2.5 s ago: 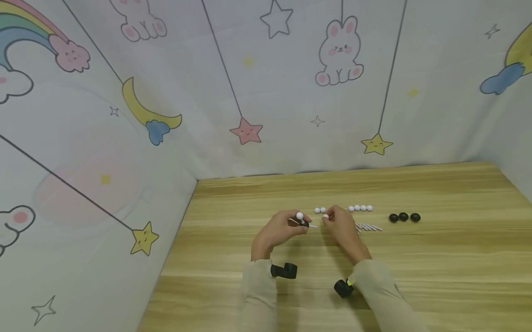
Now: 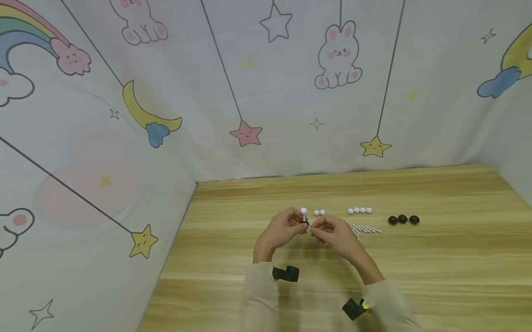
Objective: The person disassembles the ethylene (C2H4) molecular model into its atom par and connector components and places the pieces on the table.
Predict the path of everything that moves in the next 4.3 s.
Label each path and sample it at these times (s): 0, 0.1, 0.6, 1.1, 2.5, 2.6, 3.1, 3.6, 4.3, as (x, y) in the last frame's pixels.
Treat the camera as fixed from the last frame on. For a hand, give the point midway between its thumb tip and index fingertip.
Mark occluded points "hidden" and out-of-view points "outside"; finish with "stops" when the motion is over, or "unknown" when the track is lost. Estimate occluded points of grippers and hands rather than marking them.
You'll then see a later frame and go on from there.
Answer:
black atom ball with connector: (305, 224) (305, 224) (306, 225) (308, 225) (291, 216) (290, 215) (293, 216) (297, 220) (300, 221)
white atom ball: (303, 211) (304, 211) (305, 212) (308, 212) (290, 203) (288, 202) (293, 204) (297, 207) (307, 212)
white connector stick: (309, 231) (309, 231) (310, 231) (312, 230) (317, 236) (324, 240) (346, 238) (352, 239) (352, 239)
white connector stick: (304, 218) (304, 218) (305, 219) (308, 218) (290, 209) (289, 209) (293, 210) (297, 214) (304, 217)
right hand: (305, 228) (305, 229) (307, 231) (309, 232) (316, 237) (322, 239) (342, 238) (349, 240) (350, 239)

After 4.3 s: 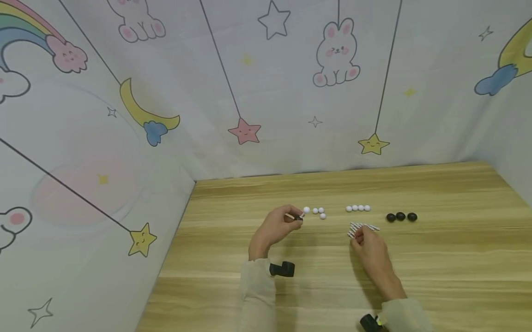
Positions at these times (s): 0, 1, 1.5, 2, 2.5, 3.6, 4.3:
black atom ball with connector: (298, 219) (309, 229) (310, 233) (298, 232) (294, 214) (296, 217) (297, 216)
white atom ball: (306, 210) (321, 224) (321, 224) (345, 214) (329, 214) (316, 217) hidden
white connector stick: (303, 215) (316, 226) (316, 228) (305, 227) (299, 209) (304, 215) (306, 215)
left hand: (298, 217) (308, 227) (308, 228) (297, 226) (293, 211) stops
right hand: (349, 236) (315, 222) (315, 222) (333, 212) (323, 213) (311, 217) (308, 212)

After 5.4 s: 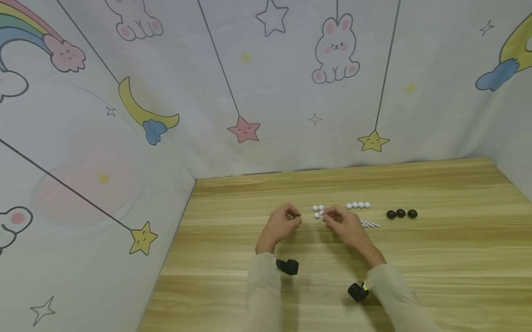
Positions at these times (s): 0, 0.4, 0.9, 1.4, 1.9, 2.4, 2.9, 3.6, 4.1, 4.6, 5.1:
black atom ball with connector: (296, 218) (289, 210) (293, 213) (296, 213) (304, 213) (308, 213) (323, 211) (365, 210) (386, 215) (395, 220) (398, 222)
white connector stick: (321, 216) (349, 220) (350, 235) (353, 236) (351, 236) (351, 237) (351, 237) (352, 239) hidden hidden hidden
left hand: (296, 217) (286, 209) (290, 211) (294, 212) (301, 212) (306, 211) (321, 212) (361, 210) (381, 216) (392, 219) (392, 221)
right hand: (320, 215) (346, 219) (346, 235) (349, 236) (349, 235) (349, 235) (350, 236) (363, 243) (367, 250) stops

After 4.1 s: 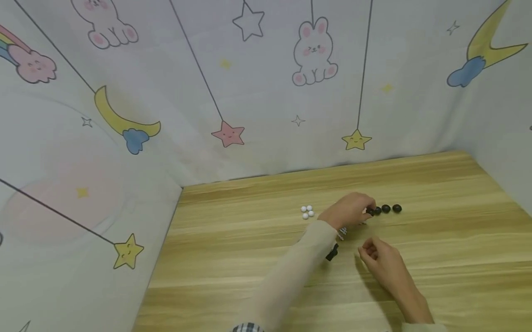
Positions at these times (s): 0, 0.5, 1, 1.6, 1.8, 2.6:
black atom ball with connector: (371, 211) (380, 216) (383, 218) (383, 221) stops
left hand: (367, 212) (377, 215) (378, 217) (378, 217) (377, 218) (382, 216)

